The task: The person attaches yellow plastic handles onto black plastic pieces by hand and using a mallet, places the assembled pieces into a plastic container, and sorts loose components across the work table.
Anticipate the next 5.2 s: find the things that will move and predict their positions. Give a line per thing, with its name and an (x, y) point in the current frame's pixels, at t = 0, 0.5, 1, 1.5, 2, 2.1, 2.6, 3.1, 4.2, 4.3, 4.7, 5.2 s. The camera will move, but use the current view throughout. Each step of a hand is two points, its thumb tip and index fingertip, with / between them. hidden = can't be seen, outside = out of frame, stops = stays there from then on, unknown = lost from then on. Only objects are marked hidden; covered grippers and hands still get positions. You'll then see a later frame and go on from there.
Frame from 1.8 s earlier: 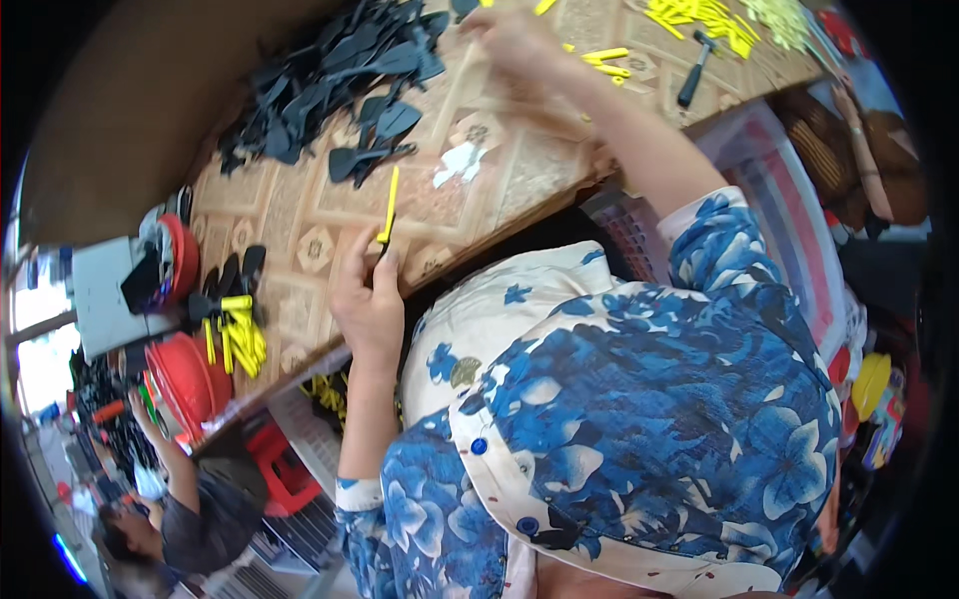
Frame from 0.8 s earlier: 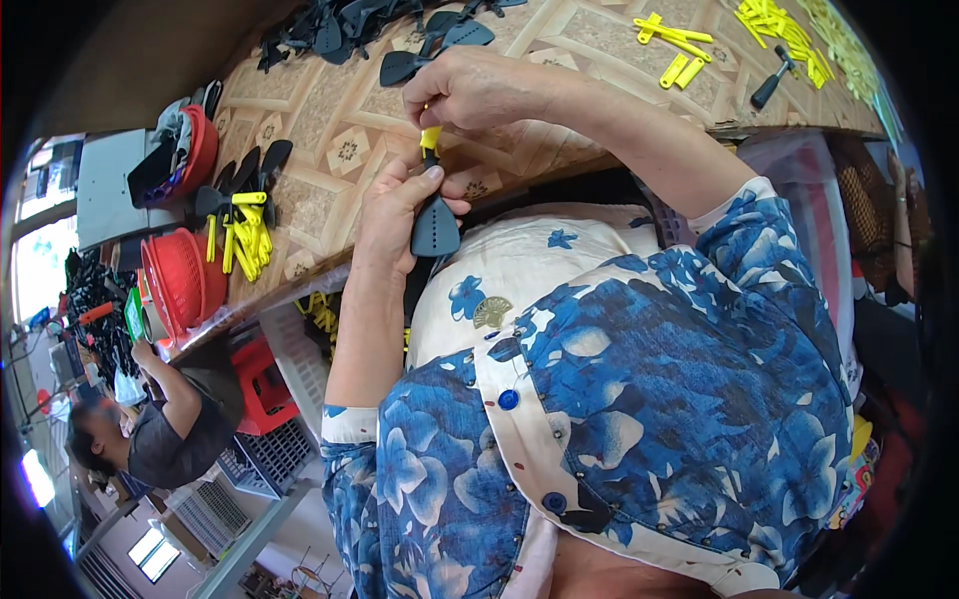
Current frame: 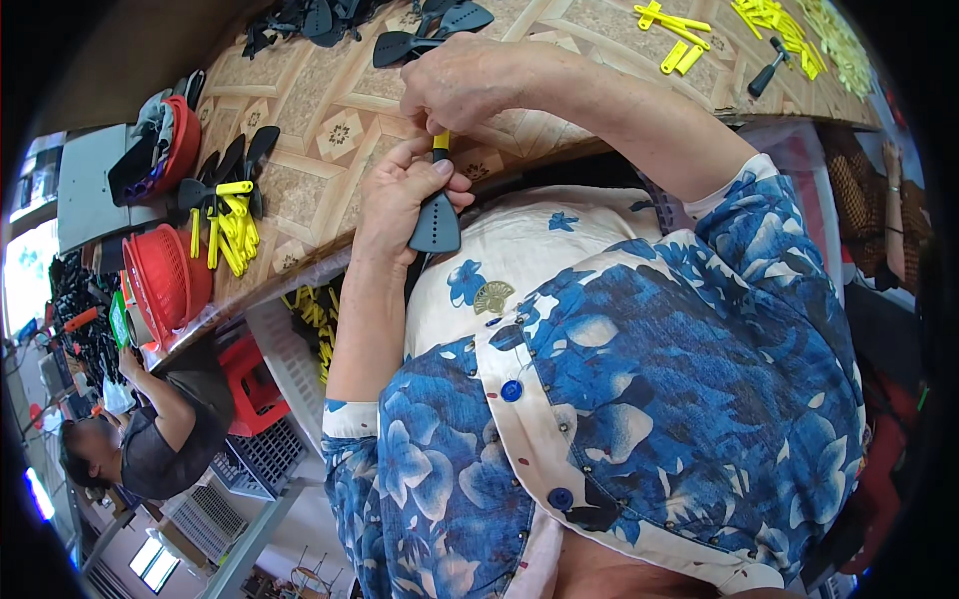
black slotted spatula head: (436, 220) (436, 233) (390, 221) (342, 209) (308, 104) (296, 100) (242, 115) (214, 158) hidden hidden hidden hidden
yellow plastic handle half: (441, 139) (444, 147) (452, 155) (432, 130) (407, 100) (398, 112) (333, 180) hidden hidden hidden hidden hidden
black slotted spatula head: (394, 49) (394, 49) (394, 49) (394, 49) (394, 49) (394, 49) (394, 49) (394, 49) (423, 29) (408, 31) (403, 25) (377, 33)
left hand: (447, 164)/(443, 140) (451, 168)/(441, 147) (442, 170)/(442, 160) (428, 162)/(434, 160) (411, 111)/(407, 121) (393, 120)/(394, 134) (303, 153)/(300, 172) (227, 181)/(218, 166) (396, 119)/(402, 84) (386, 126)/(391, 90) (379, 127)/(385, 87) (359, 132)/(363, 94)
right hand: (440, 126)/(430, 121) (453, 135)/(457, 127) (469, 155)/(469, 146) (452, 164)/(458, 144) (425, 107)/(429, 124) (414, 117)/(426, 149) (416, 155)/(406, 173) (489, 88)/(473, 91) outside outside outside outside

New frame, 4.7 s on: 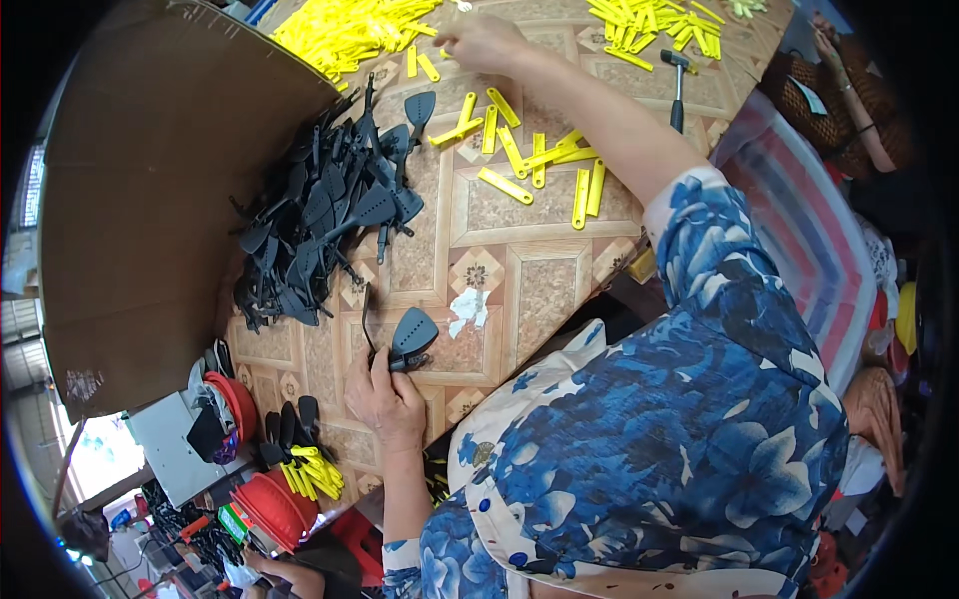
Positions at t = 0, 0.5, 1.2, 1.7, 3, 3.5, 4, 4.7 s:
black slotted spatula head: (415, 361) (415, 361) hidden hidden (411, 410) (418, 406) (422, 409) (427, 418)
yellow plastic handle half: hidden hidden (398, 238) (378, 309) (426, 358) (427, 360) (429, 368) (438, 377)
black slotted spatula head: (369, 307) (358, 323) (362, 319) (356, 327) stops
black slotted spatula head: (414, 332) (414, 332) (414, 332) (377, 372) (385, 341) stops
bunch of yellow handle halves: (447, 52) (501, 126) (480, 112) hidden hidden hidden hidden hidden
left hand: (396, 375)/(385, 349) (385, 384)/(373, 360) (377, 371)/(365, 356) (382, 372)/(374, 366) (419, 385)/(421, 387) (423, 385)/(423, 386) (426, 385)/(425, 384) (433, 392)/(427, 390)
right hand: (448, 45)/(436, 38) (482, 111)/(464, 102) (414, 236)/(410, 226) (382, 310)/(379, 307) (426, 357)/(415, 359) (425, 358)/(417, 356) (430, 356)/(424, 354) (438, 363)/(440, 360)

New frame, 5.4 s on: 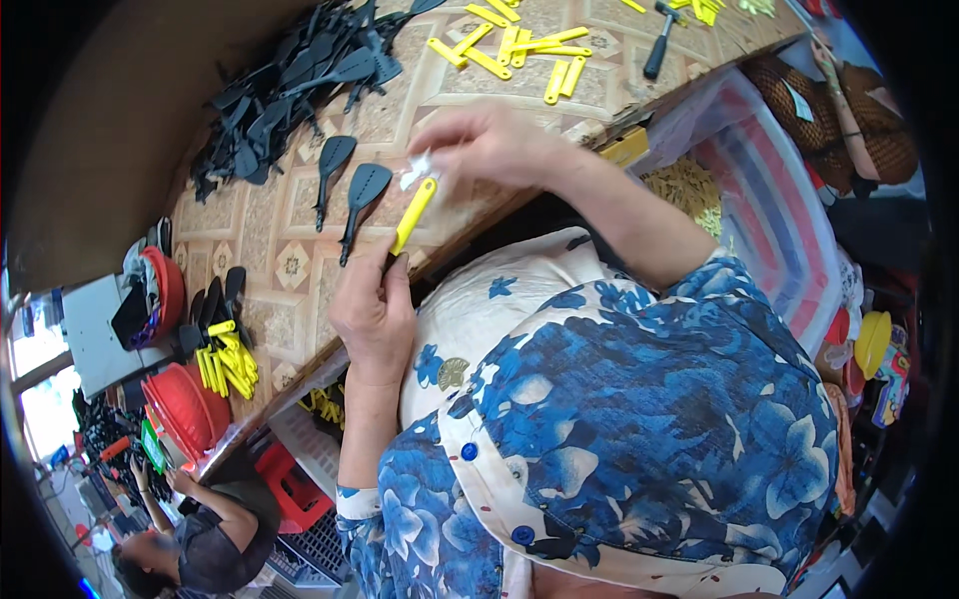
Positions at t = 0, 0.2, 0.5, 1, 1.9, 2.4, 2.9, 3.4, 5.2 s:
black slotted spatula head: (388, 267) (369, 264) (395, 312) (411, 308) (415, 323) (413, 334) hidden hidden (196, 342)
yellow plastic handle half: (414, 214) (370, 207) (344, 212) (377, 200) (383, 243) hidden hidden hidden hidden
yellow plastic handle half: (487, 63) (479, 57) (476, 64) (389, 189) (373, 243) (379, 247) (387, 259) (395, 275) (207, 363)
left hand: (399, 264)/(396, 234) (379, 251)/(368, 231) (369, 254)/(369, 235) (394, 245)/(395, 226) (401, 241)/(399, 226) (400, 241)/(401, 228) (399, 262)/(396, 249) (399, 281)/(398, 282) (210, 347)/(202, 363)
right hand: (431, 162)/(411, 152) (478, 57)/(479, 41) (487, 64)/(495, 58) (400, 163)/(387, 162) (393, 220)/(372, 216) (397, 219)/(384, 205) (417, 245)/(405, 229) (424, 263)/(421, 253) (390, 266)/(376, 280)

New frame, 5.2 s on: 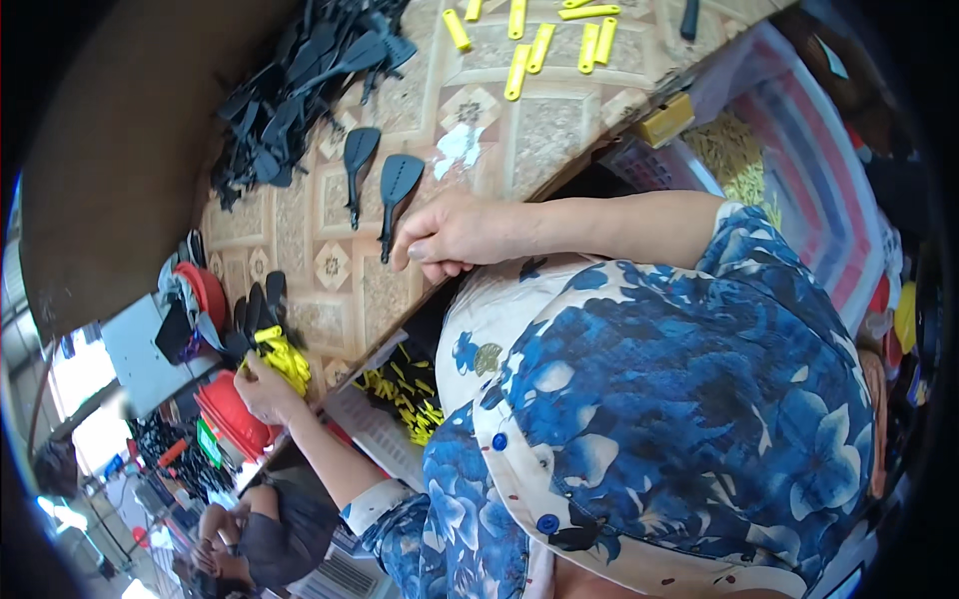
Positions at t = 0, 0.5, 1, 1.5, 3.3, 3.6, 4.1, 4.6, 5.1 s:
black slotted spatula head: (360, 151) (362, 154) (356, 193) (379, 201) (419, 271) (427, 281) (423, 292) (419, 289) (407, 294)
yellow plastic handle half: (457, 30) (457, 30) (461, 43) (454, 63) (425, 247) (435, 259) (440, 259) (438, 256) (426, 222)
left hand: (250, 348)/(245, 363) (364, 185)/(344, 172) (349, 221)/(338, 209) (376, 230)/(377, 219) (422, 263)/(435, 262) (436, 269)/(447, 273) (436, 275)/(437, 280) (435, 275)/(431, 274) (423, 268)/(407, 249)
right hand: (412, 255)/(400, 270) (427, 257)/(418, 266) (464, 37)/(447, 38) (461, 54)/(457, 48) (422, 230)/(418, 227) (431, 244)/(428, 243) (449, 241)/(445, 243) (444, 239)/(443, 237) (448, 124)/(440, 110)

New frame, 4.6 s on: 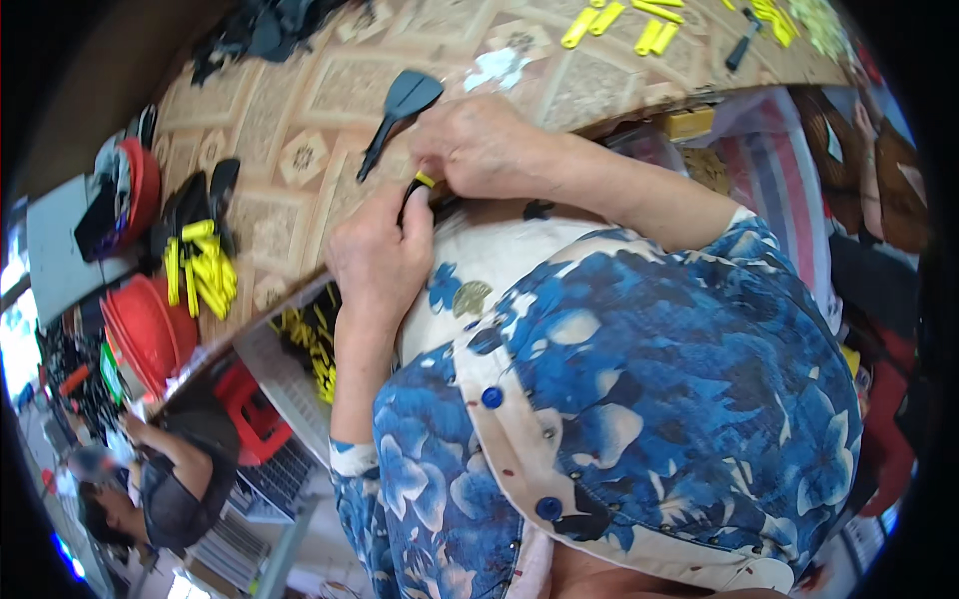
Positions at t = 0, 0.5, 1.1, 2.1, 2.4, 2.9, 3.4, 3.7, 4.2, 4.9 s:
black slotted spatula head: (408, 202) (390, 204) (410, 246) (415, 210) (421, 215) stops
yellow plastic handle half: (426, 178) (428, 135) (388, 116) (395, 84) (392, 90) stops
yellow plastic handle half: (578, 27) (578, 27) (534, 5) (555, 28) (537, 36) (527, 38) stops
left hand: (419, 198)/(412, 197) (407, 187)/(396, 159) (401, 171)/(394, 152) (408, 136)/(406, 123) (411, 143)/(407, 124) stops
right hand: (436, 163)/(434, 161) (492, 43)/(488, 28) (536, 6)/(543, 4) outside (523, 14)/(521, 7) (512, 21)/(513, 15) (508, 24)/(511, 12) (509, 24)/(511, 14) (516, 23)/(509, 20) (514, 26)/(512, 23)

